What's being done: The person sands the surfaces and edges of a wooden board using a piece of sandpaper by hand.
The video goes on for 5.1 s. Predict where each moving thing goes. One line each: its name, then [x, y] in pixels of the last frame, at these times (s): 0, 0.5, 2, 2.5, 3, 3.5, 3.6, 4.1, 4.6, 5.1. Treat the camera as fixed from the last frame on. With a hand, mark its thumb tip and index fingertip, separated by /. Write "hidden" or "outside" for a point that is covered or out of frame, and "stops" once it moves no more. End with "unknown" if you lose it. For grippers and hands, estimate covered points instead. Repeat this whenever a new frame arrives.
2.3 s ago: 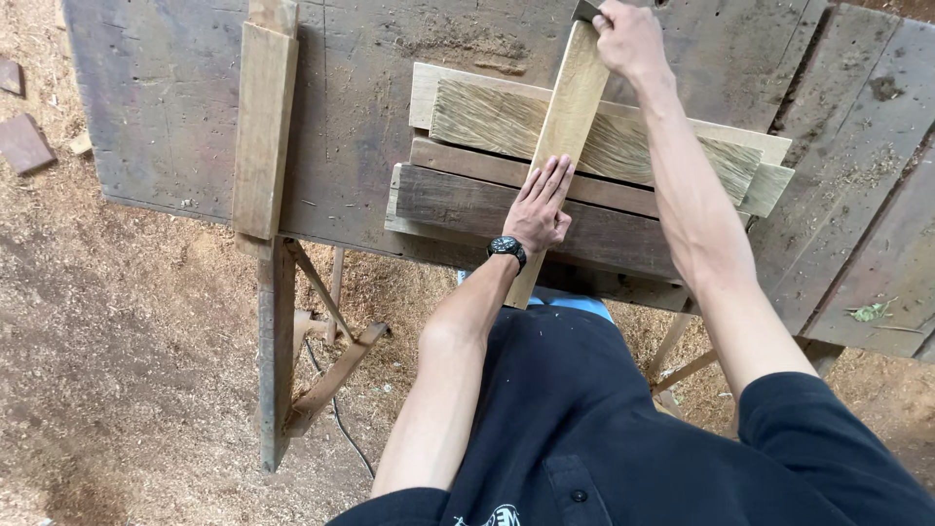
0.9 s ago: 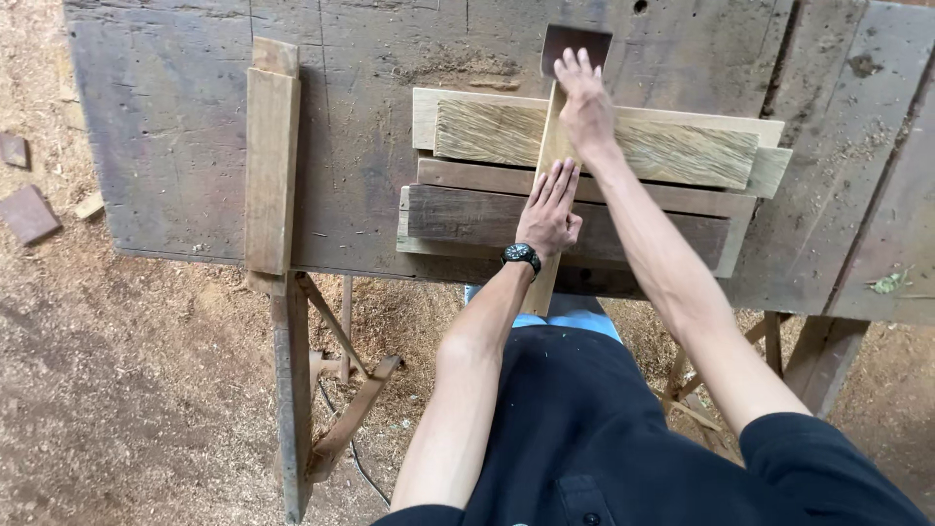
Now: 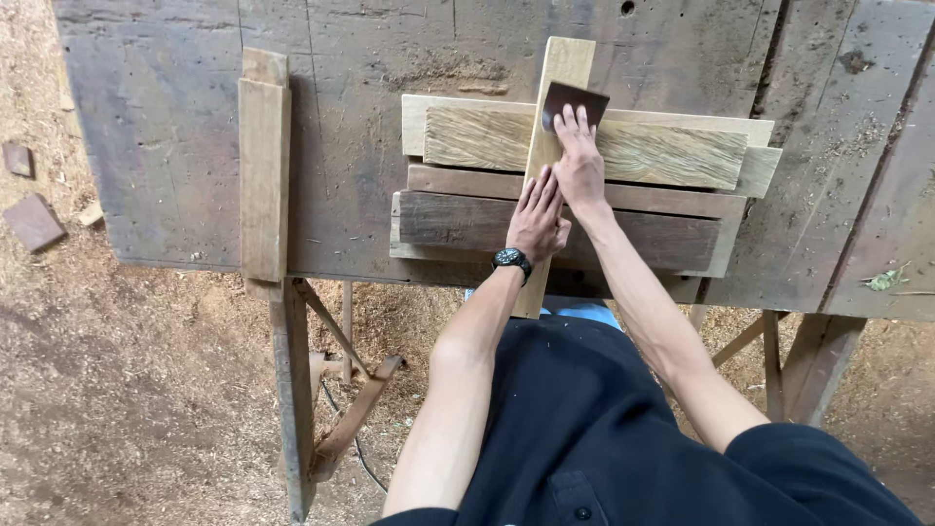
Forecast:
dark sandpaper sheet: [574, 107] [584, 57] [602, 31] [612, 21] [622, 71] [622, 211] [620, 243] [572, 263] [552, 277] [541, 281]
narrow yellow wooden board: [548, 175] [537, 181] [535, 180] [549, 175] [562, 176] [538, 177] [547, 183] [423, 171] [241, 156] [281, 167]
left hand: [560, 219]/[558, 175] [552, 222]/[559, 174] [553, 223]/[561, 173] [558, 218]/[564, 170] [567, 225]/[571, 178] [545, 229]/[520, 182] [545, 232]/[518, 185] [427, 218]/[405, 177] [256, 204]/[222, 171] [292, 197]/[256, 165]
right hand: [570, 150]/[558, 119] [582, 85]/[576, 59] [604, 58]/[597, 68] [610, 58]/[600, 52] [623, 92]/[619, 89] [637, 239]/[636, 226] [630, 260]/[630, 249] [586, 275]/[578, 271] [562, 289]/[553, 289] [561, 288]/[559, 297]

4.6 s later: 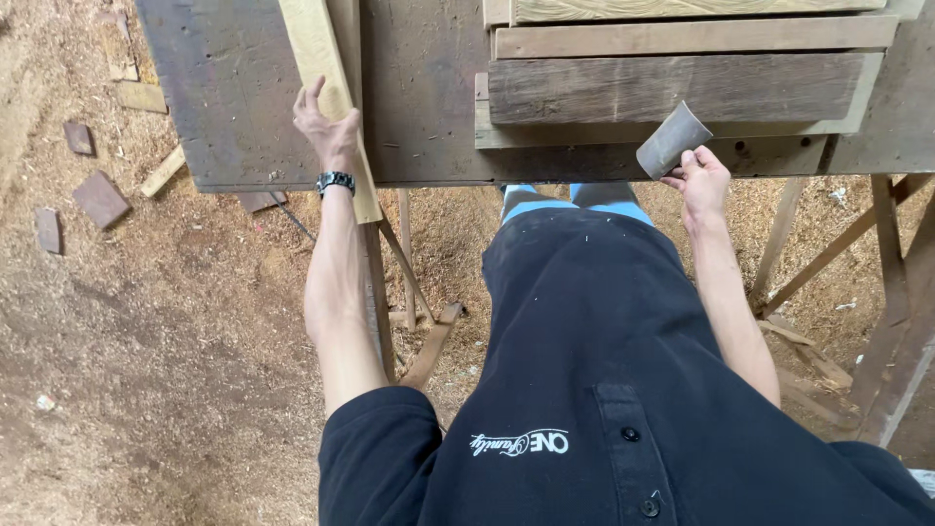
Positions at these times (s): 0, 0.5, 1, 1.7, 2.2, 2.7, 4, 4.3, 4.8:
dark sandpaper sheet: [673, 140] [661, 147] [616, 146] [818, 123] [849, 56] [844, 37] [836, 118] [809, 123] [838, 81]
narrow yellow wooden board: [327, 85] [361, 98] [335, 85] stops
pale board with one rough-grained face: [694, 6] [694, 6] [694, 6] [694, 6] [694, 6] outside [713, 43] [707, 46] [691, 66]
left hand: [351, 115]/[319, 79] [383, 110]/[348, 76] [500, 80]/[467, 64] [495, 28]/[485, 40] [540, 2]/outside outside [537, 73]/[509, 56] [568, 78]/[554, 39] [604, 127]/[608, 44]
right hand: [687, 152]/[677, 154] [686, 149]/[687, 158] [638, 107]/[629, 112] [868, 84]/[849, 96] [889, 14]/[872, 26] outside [899, 66]/[863, 81] [860, 85]/[848, 91] [828, 74]/[839, 71]

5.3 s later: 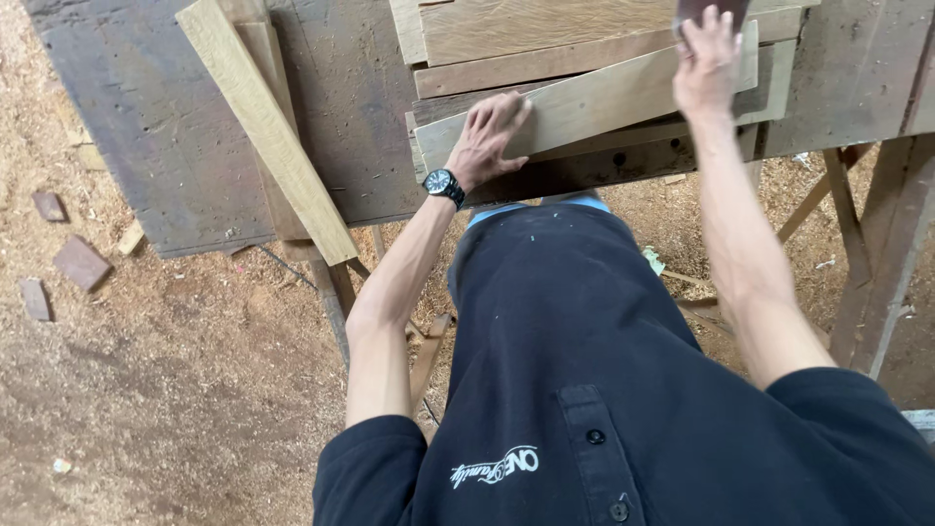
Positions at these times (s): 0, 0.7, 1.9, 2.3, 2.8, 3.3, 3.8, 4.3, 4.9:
dark sandpaper sheet: [710, 15] [696, 33] [670, 27] [680, 24] [737, 9] [712, 7] [615, 38] [572, 34] [585, 13]
pale board with one rough-grained face: [587, 99] [572, 116] [555, 109] [562, 100] [573, 94] [608, 79] [623, 67] [615, 57] [604, 44]
left hand: [523, 164]/[522, 99] [530, 165]/[541, 116] [524, 132]/[533, 114] [527, 131]/[536, 113] [533, 123]/[542, 106] [542, 124]/[554, 98] [547, 117]/[559, 92] [548, 110]/[552, 81] [545, 98]/[539, 45]
right hand: [691, 36]/[689, 24] [676, 62]/[671, 53] [689, 62]/[663, 51] [670, 60]/[659, 40] [698, 40]/[697, 18] [689, 38]/[680, 23] [621, 74]/[604, 57] [586, 65]/[569, 49] [602, 45]/[581, 29]

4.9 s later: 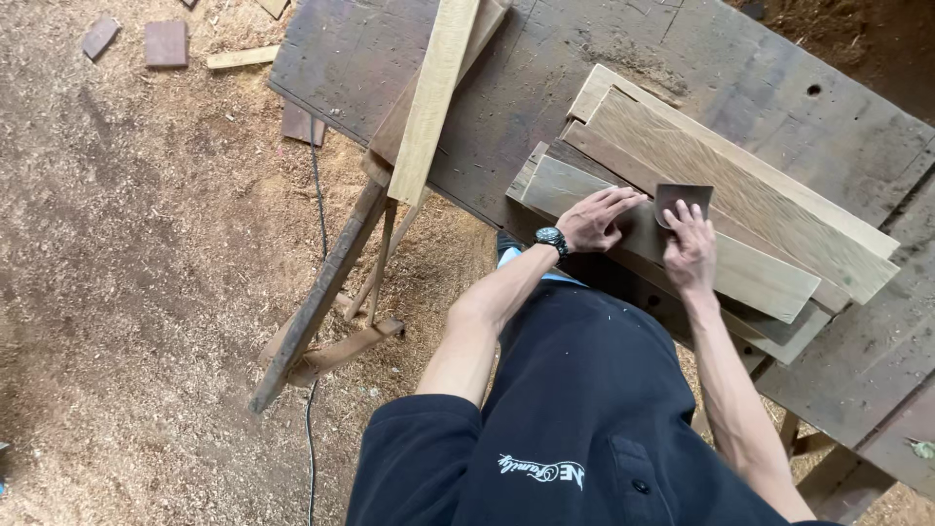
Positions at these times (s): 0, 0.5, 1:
dark sandpaper sheet: [682, 205] [701, 211] [759, 223]
left hand: [615, 230]/[644, 194] [617, 223]/[639, 199] [620, 205]/[646, 169]
right hand: [676, 233]/[672, 211] [692, 244]/[690, 223] [738, 249]/[736, 229]

